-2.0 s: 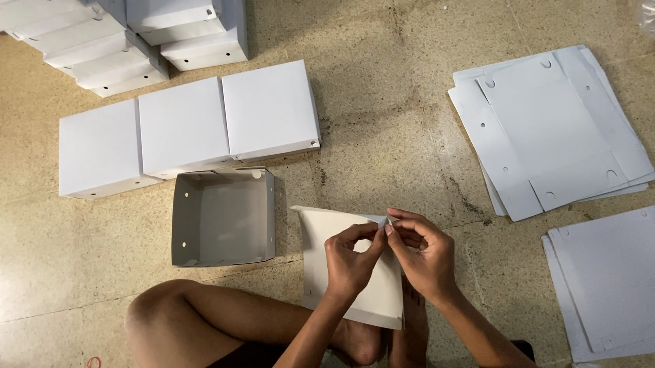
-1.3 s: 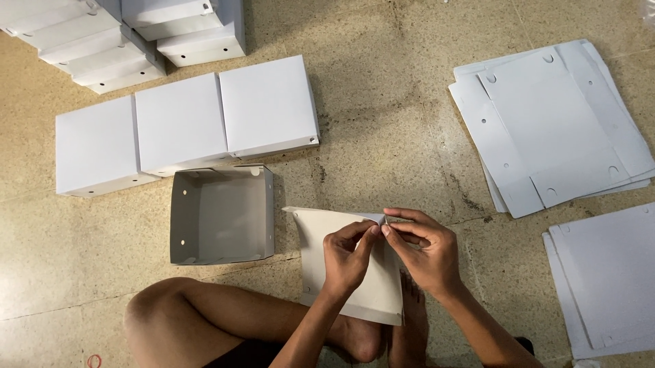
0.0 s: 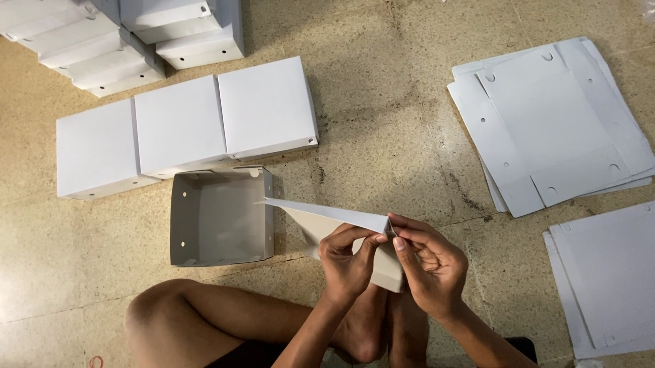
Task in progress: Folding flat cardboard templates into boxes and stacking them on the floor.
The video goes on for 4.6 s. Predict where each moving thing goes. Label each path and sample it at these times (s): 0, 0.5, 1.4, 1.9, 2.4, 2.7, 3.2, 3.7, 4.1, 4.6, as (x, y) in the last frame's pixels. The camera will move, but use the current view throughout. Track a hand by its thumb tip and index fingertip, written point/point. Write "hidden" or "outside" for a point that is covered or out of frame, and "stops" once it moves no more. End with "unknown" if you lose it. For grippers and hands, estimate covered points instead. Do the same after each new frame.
shallow white and grey cardboard box lid: (338, 237) (343, 236) (331, 229) (348, 255) (336, 292) (337, 295) (344, 305) (343, 306) (343, 301) (348, 254)
left hand: (383, 237)/(382, 236) (381, 237)/(381, 233) (385, 245)/(390, 236) (348, 309)/(342, 272) (265, 247)/(284, 238) (267, 241)/(279, 236) (283, 243)/(297, 239) (284, 241)/(296, 244) (278, 240)/(297, 235) (261, 222)/(262, 200)
right hand: (397, 247)/(395, 233) (392, 247)/(392, 233) (406, 263)/(391, 230) (408, 245)/(416, 200) (397, 252)/(384, 223) (396, 242)/(381, 237) (393, 240)/(364, 240) (393, 241)/(379, 244) (410, 237)/(383, 222) (441, 232)/(425, 224)

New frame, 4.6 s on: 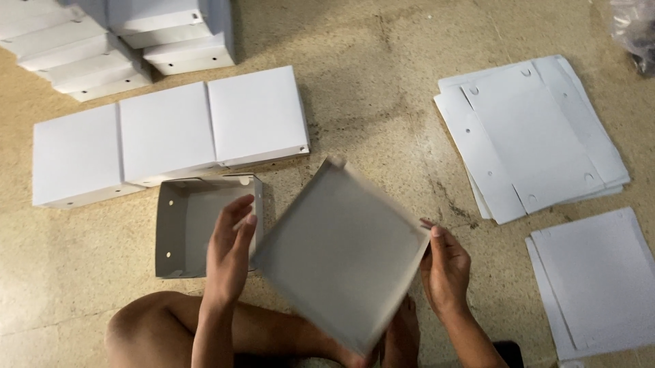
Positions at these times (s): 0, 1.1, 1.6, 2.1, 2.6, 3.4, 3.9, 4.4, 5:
shallow white and grey cardboard box lid: (343, 256) (336, 212) (335, 213) (326, 218) (347, 265) (338, 271) (338, 272) (335, 272) (331, 245)
left hand: (259, 222)/(259, 200) (373, 269)/(367, 245) (371, 264)/(376, 260) (366, 260)/(371, 259) (378, 336)/(380, 334) (370, 242)/(368, 234) (369, 245)/(370, 238) (368, 242)/(367, 237) (388, 256)/(387, 244)
right hand: (434, 234)/(418, 226) (381, 258)/(378, 257) (375, 262)/(377, 259) (372, 277)/(370, 261) (376, 256)/(384, 223) (377, 246)/(379, 233) (376, 248)/(377, 237) (369, 255)/(375, 243) (386, 257)/(394, 239)

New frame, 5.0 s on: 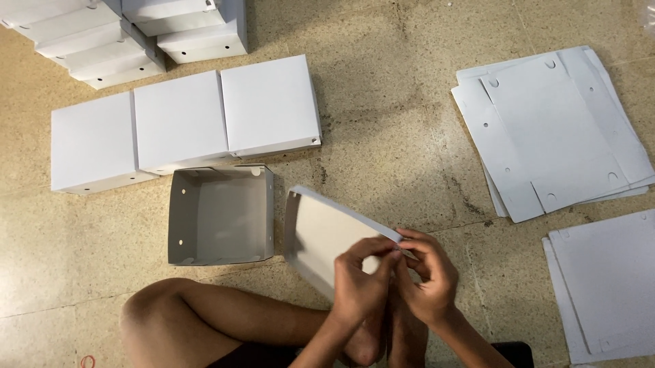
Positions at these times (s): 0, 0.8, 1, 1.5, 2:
shallow white and grey cardboard box lid: (338, 245) (345, 223) stops
left hand: (395, 259)/(395, 247) (330, 280)/(329, 264) (310, 277)/(312, 267) (309, 273)/(311, 269) (310, 272)/(303, 264)
right hand: (394, 259)/(402, 242) (400, 277)/(399, 266) (392, 276)/(394, 267) (391, 271)/(393, 262) (393, 273)/(397, 261)

